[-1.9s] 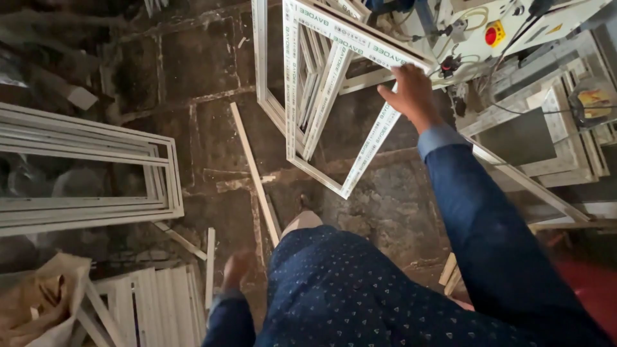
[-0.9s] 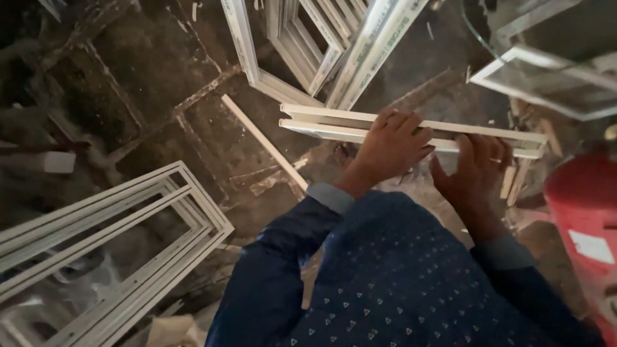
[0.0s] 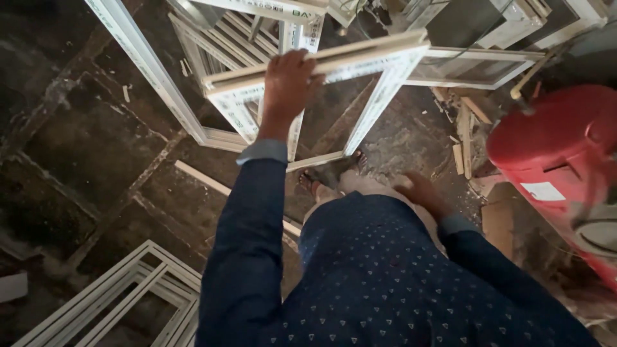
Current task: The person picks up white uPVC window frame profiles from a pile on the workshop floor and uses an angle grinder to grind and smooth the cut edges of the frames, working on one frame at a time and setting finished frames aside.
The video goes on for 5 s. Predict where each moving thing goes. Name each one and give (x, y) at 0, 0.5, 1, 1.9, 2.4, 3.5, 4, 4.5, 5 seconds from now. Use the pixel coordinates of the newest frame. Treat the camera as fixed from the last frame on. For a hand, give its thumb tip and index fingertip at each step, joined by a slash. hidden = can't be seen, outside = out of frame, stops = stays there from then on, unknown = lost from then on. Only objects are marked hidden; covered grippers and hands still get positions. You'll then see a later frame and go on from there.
white uPVC window frame with printed film: (316, 101) (290, 117) (297, 101) stops
left hand: (322, 78)/(312, 63) (284, 97)/(264, 59) (313, 204)/(293, 197) (349, 143)/(339, 141) (332, 46)/(335, 50) (352, 52)/(353, 54) (329, 48)/(336, 53) (326, 55)/(321, 58) (317, 61)/(313, 68)
right hand: (391, 185)/(397, 170) (410, 198)/(412, 194) (437, 177)/(437, 173) (446, 193)/(443, 192) (466, 187)/(462, 177) (445, 208)/(443, 203) (466, 155)/(460, 153) (459, 135)/(454, 133) (457, 129)/(452, 128)

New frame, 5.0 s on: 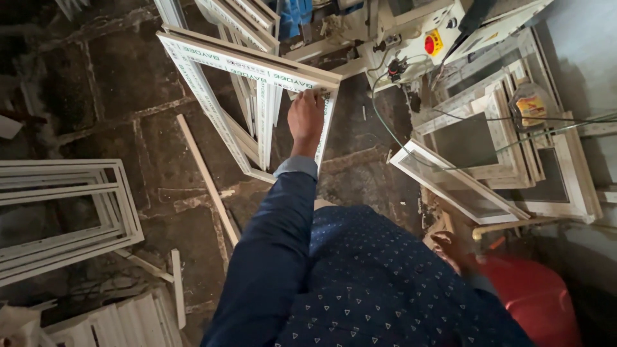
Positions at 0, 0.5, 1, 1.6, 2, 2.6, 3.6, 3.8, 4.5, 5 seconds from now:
left hand: (318, 94)/(314, 98) (319, 99)/(314, 96) (320, 94)/(317, 93) (316, 96)/(312, 94) (319, 91)/(317, 94) (340, 116)/(337, 124) (317, 88)/(312, 94) (309, 96)/(304, 103) (247, 246)/(243, 247) (240, 260)/(236, 262)
right hand: (425, 229)/(424, 226) (422, 229)/(424, 227) (424, 230)/(425, 229) (421, 234)/(422, 232) (419, 235)/(420, 233) (421, 240)/(423, 237) (420, 235)/(423, 233) (420, 235)/(422, 234) outside/(255, 314) (199, 342)/(181, 331)

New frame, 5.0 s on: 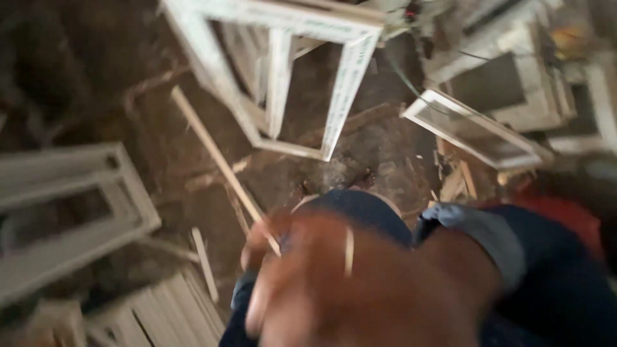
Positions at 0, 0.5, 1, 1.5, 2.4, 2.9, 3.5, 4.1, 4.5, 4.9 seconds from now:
white uPVC window frame with printed film: (281, 69) (281, 69) (281, 69) (281, 69) (281, 69) (281, 69) (281, 69) (281, 69) (268, 66) (257, 137)
angle grinder with red disc: outside outside outside outside (586, 103) (546, 161) (469, 169) (426, 192) (438, 220) (422, 215)
left hand: (268, 228)/(264, 232) (327, 151)/(320, 146) (458, 103)/(456, 88) outside (523, 155)/(514, 115) (500, 198)/(487, 152) (430, 207)/(434, 159) (390, 142)/(396, 100) (336, 49)/outside (298, 92)/(292, 96)
right hand: (320, 320)/(296, 311) (428, 222)/(433, 218) (476, 229)/(477, 228) (456, 238)/(454, 238) (570, 121)/(539, 106) (556, 159)/(512, 145) (485, 167)/(456, 150) (440, 185)/(433, 174) (441, 212)/(451, 198) (409, 215)/(427, 188)

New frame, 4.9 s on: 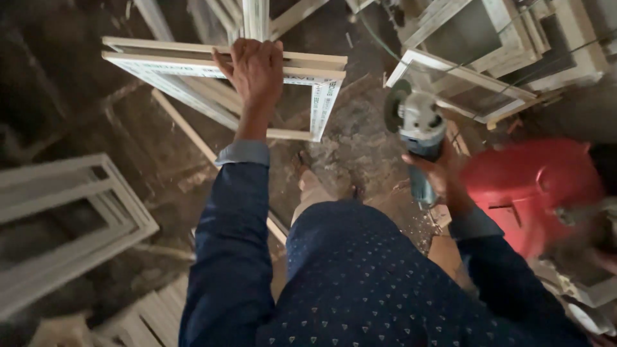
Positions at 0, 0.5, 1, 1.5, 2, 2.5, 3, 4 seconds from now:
white uPVC window frame with printed film: (246, 89) (231, 119) (232, 118) (229, 120) (228, 124) (229, 129) stops
angle grinder with red disc: (420, 137) (372, 140) (371, 134) (375, 134) (388, 139) (363, 157) (360, 163) (381, 141)
left hand: (281, 46)/(274, 53) (261, 95)/(259, 102) (261, 95)/(260, 104) (259, 100)/(258, 108) (258, 104)/(257, 111) (257, 109)/(255, 114) (253, 113)/(253, 118) (259, 114)/(258, 119)
right hand: (406, 157)/(420, 128) (373, 170)/(382, 141) (371, 165)/(382, 135) (382, 169)/(389, 135) (379, 169)/(385, 146) (356, 174)/(358, 163) (354, 180)/(356, 166) (387, 176)/(401, 147)

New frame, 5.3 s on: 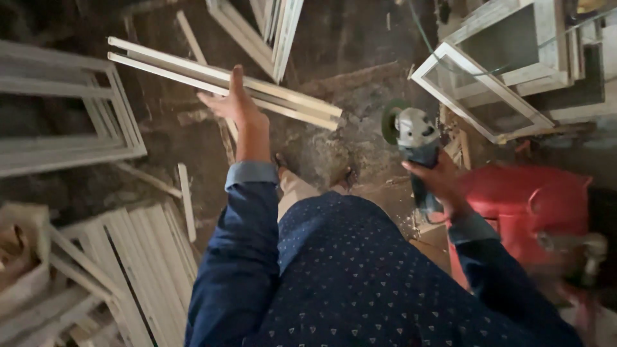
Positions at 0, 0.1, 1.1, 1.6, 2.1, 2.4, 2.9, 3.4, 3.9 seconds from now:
white uPVC window frame with printed film: (227, 85) (226, 94) (265, 164) (272, 167) (272, 165) stops
angle grinder with red disc: (418, 149) (422, 156) (416, 243) (402, 232) (406, 225) (402, 223) (415, 219) (406, 215) (423, 215)
left hand: (240, 71)/(196, 77) (238, 80)/(204, 81) (245, 152)/(225, 151) (246, 150)/(222, 150) (249, 151)/(226, 150) (249, 151)/(226, 150) (249, 150)/(225, 151) (254, 149)/(227, 150) (255, 148)/(228, 150)
right hand: (408, 164)/(417, 148) (412, 170)/(420, 153) (401, 240)/(400, 227) (386, 229)/(393, 223) (386, 221)/(394, 216) (382, 220)/(392, 215) (396, 220)/(403, 208) (386, 214)/(397, 206) (403, 215)/(412, 206)

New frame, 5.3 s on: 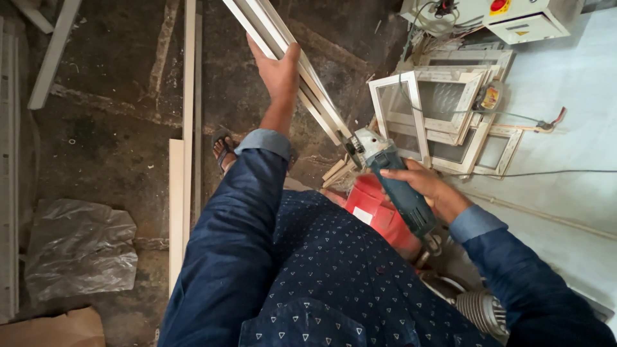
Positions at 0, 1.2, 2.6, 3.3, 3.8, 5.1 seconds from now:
white uPVC window frame with printed film: (289, 66) (291, 69) (295, 69) (269, 39) (289, 21) outside
angle grinder with red disc: (393, 183) (396, 188) (397, 184) (401, 204) (392, 185) (406, 138)
left hand: (294, 46)/(248, 27) (293, 48)/(249, 29) (298, 49)/(252, 30) (268, 12)/outside (309, 12)/outside outside
right hand: (385, 173)/(382, 171) (386, 175)/(383, 176) (390, 174)/(387, 175) (398, 192)/(392, 190) (391, 176)/(384, 174) (403, 134)/(400, 129)

